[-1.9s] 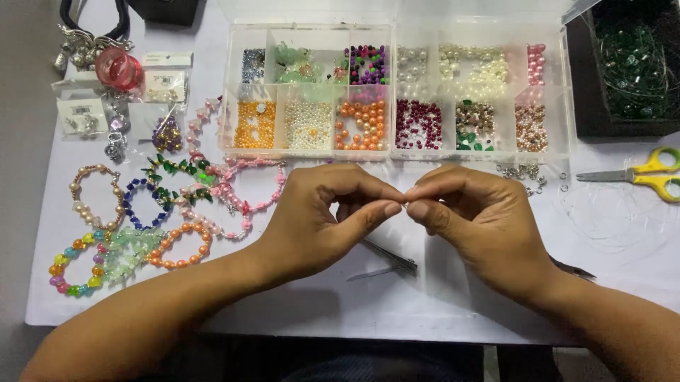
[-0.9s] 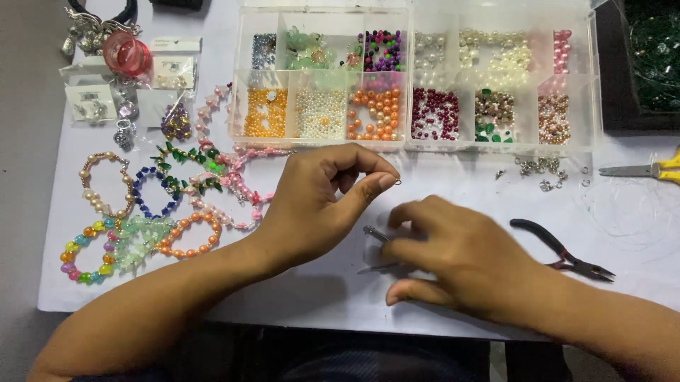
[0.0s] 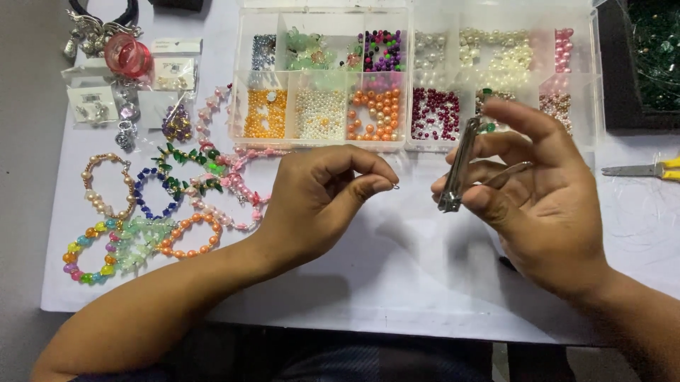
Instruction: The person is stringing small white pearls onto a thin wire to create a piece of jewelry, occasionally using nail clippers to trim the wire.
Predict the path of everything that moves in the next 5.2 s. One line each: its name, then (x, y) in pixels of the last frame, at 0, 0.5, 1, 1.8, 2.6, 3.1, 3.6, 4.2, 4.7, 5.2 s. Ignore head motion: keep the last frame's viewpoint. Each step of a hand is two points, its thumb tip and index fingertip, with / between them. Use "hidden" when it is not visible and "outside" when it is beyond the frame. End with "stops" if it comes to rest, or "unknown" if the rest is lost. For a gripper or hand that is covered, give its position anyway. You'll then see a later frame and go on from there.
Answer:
metal nail clippers: (463, 170) (454, 178) (451, 183) (451, 232) (438, 246) (471, 235) stops
thin clear wire with small metal ring: (396, 187) (406, 201) (409, 207) (384, 170) (362, 135) (411, 192) (415, 204) (412, 158) (383, 140) (379, 184)
left hand: (387, 179)/(392, 182) (397, 194)/(399, 196) (404, 202)/(403, 200) (377, 163)/(379, 172) (353, 137)/(356, 137) (403, 189)/(408, 190) (411, 207)/(409, 210) (351, 138)/(349, 155) (275, 60)/(284, 91) (340, 138)/(312, 126)
right hand: (467, 194)/(488, 108) (459, 207)/(487, 128) (453, 211)/(482, 137) (451, 267)/(416, 205) (448, 249)/(419, 207) (422, 222)/(425, 185) (416, 203)/(423, 198) (475, 163)/(481, 171) (477, 177)/(483, 191) (430, 244)/(443, 244)

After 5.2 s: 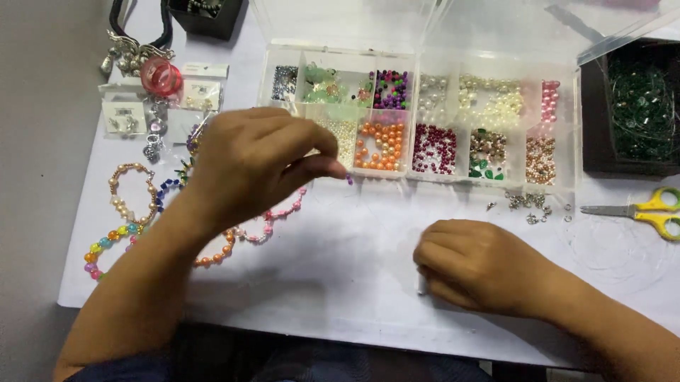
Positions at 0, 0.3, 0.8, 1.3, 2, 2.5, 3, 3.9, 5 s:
thin clear wire with small metal ring: (380, 210) (364, 193) (371, 189) (374, 161) (377, 164) (372, 169) (366, 184) (405, 203) (443, 186)
left hand: (349, 170)/(325, 158) (306, 150)/(279, 146) (283, 150)/(286, 170) (295, 97)/(291, 125) (278, 86)/(271, 121) (297, 103)/(279, 87) (310, 108)/(277, 91) (404, 205)/(379, 178) (352, 199)/(347, 186)
right hand: (422, 265)/(433, 266) (435, 248)/(444, 248) (449, 222)/(457, 222) (461, 209)/(465, 215) (477, 194)/(479, 206) (464, 202)/(469, 211) (434, 234)/(435, 232) (418, 195)/(409, 191) (576, 139)/(562, 164)

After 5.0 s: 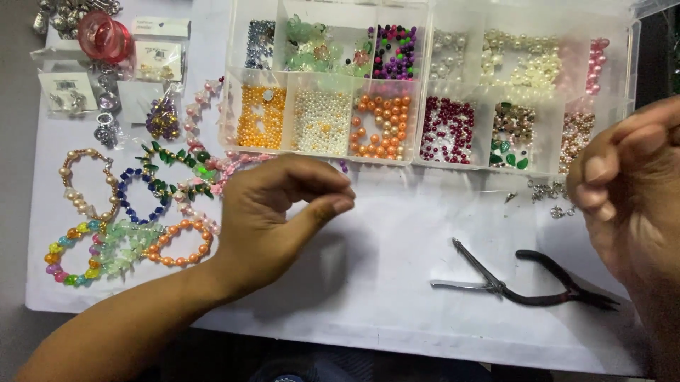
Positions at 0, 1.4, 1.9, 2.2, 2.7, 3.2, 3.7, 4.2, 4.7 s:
thin clear wire with small metal ring: (462, 186) (484, 189) (489, 205) (490, 175) (492, 172) (500, 197) (488, 181) (468, 180) (418, 238)
left hand: (350, 201)/(343, 186) (342, 214)/(358, 217) (381, 260)/(377, 260) (356, 219)/(352, 213) (350, 208)/(351, 201) (360, 240)/(376, 247) (355, 227)/(353, 222) (342, 210)/(330, 202) (307, 106)/(314, 116)
right hand: (647, 130)/(613, 157) (662, 160)/(637, 150) (676, 144)/(650, 141) outside/(671, 114) (671, 121)/(663, 126) outside/(677, 130) outside/(657, 126) unknown

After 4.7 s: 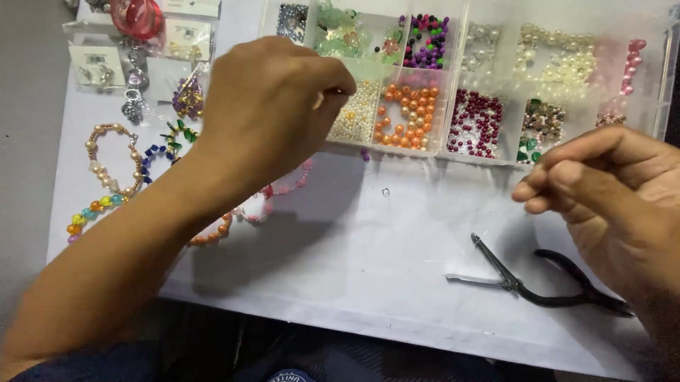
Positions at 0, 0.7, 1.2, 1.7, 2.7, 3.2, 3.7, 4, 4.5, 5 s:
thin clear wire with small metal ring: (436, 228) (374, 235) (410, 233) (430, 220) (418, 239) (418, 240) (421, 241) (421, 239) (439, 212) (448, 201)
small white pearl: hidden hidden (432, 173) (432, 177) (432, 186) (433, 186) (434, 188) (436, 191) hidden hidden
left hand: (332, 88)/(339, 99) (311, 89)/(321, 108) (434, 177)/(442, 168) (434, 181)/(446, 174) (436, 186)/(446, 183) (437, 185)/(448, 185) (437, 186)/(448, 187) (437, 189)/(448, 185) (444, 192)/(450, 193) (453, 195)/(453, 197)
right hand: (557, 169)/(552, 164) (466, 205)/(465, 203) (460, 199)/(456, 198) (464, 194)/(464, 213) (446, 200)/(453, 217) (447, 204)/(457, 217) (446, 202)/(455, 216) (443, 203)/(449, 215) (434, 212)/(436, 217) (442, 215)/(436, 200)

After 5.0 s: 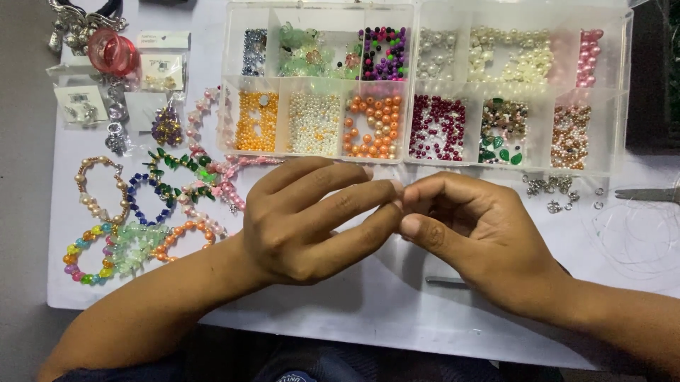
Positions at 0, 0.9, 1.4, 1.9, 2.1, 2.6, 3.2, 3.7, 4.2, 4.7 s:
thin clear wire with small metal ring: (402, 212) (354, 248) (352, 244) (356, 241) (398, 231) (404, 216) (413, 206) (414, 205) (413, 208) (409, 203)
small white pearl: hidden hidden hidden hidden (393, 182) (403, 188) (406, 192) (409, 195) (412, 206) hidden
left hand: (391, 210)/(395, 210) (270, 113)/(274, 131) (271, 103)/(282, 127) (345, 128)/(346, 135) (384, 183)/(393, 188) (396, 191)/(406, 190) (400, 196)/(406, 191) (403, 199)/(409, 194) (405, 204)/(407, 203) (390, 191)/(392, 195)
right hand: (405, 225)/(399, 209) (417, 210)/(415, 219) (408, 219)/(408, 228) (424, 205)/(422, 212) (430, 202)/(427, 213) (424, 210)/(422, 221) (420, 212)/(420, 224) (419, 209)/(419, 222) (416, 212)/(414, 220) (419, 213)/(409, 195)

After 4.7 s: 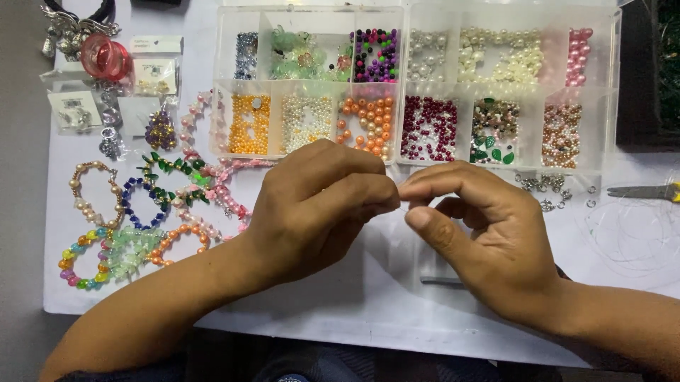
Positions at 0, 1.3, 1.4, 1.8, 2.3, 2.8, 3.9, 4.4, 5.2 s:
thin clear wire with small metal ring: (403, 205) hidden hidden (422, 184) (439, 169) (479, 149) (462, 164) (467, 161) (418, 215)
small white pearl: hidden hidden hidden hidden hidden hidden (355, 194) (357, 194) (368, 196)
left hand: (383, 193)/(386, 197) (370, 215)/(388, 219) (362, 214)/(380, 219) (356, 193)/(350, 180) (350, 184)/(348, 181) (352, 185)/(341, 186) (353, 193)/(335, 190) (349, 193)/(337, 191) (256, 140)/(266, 143)

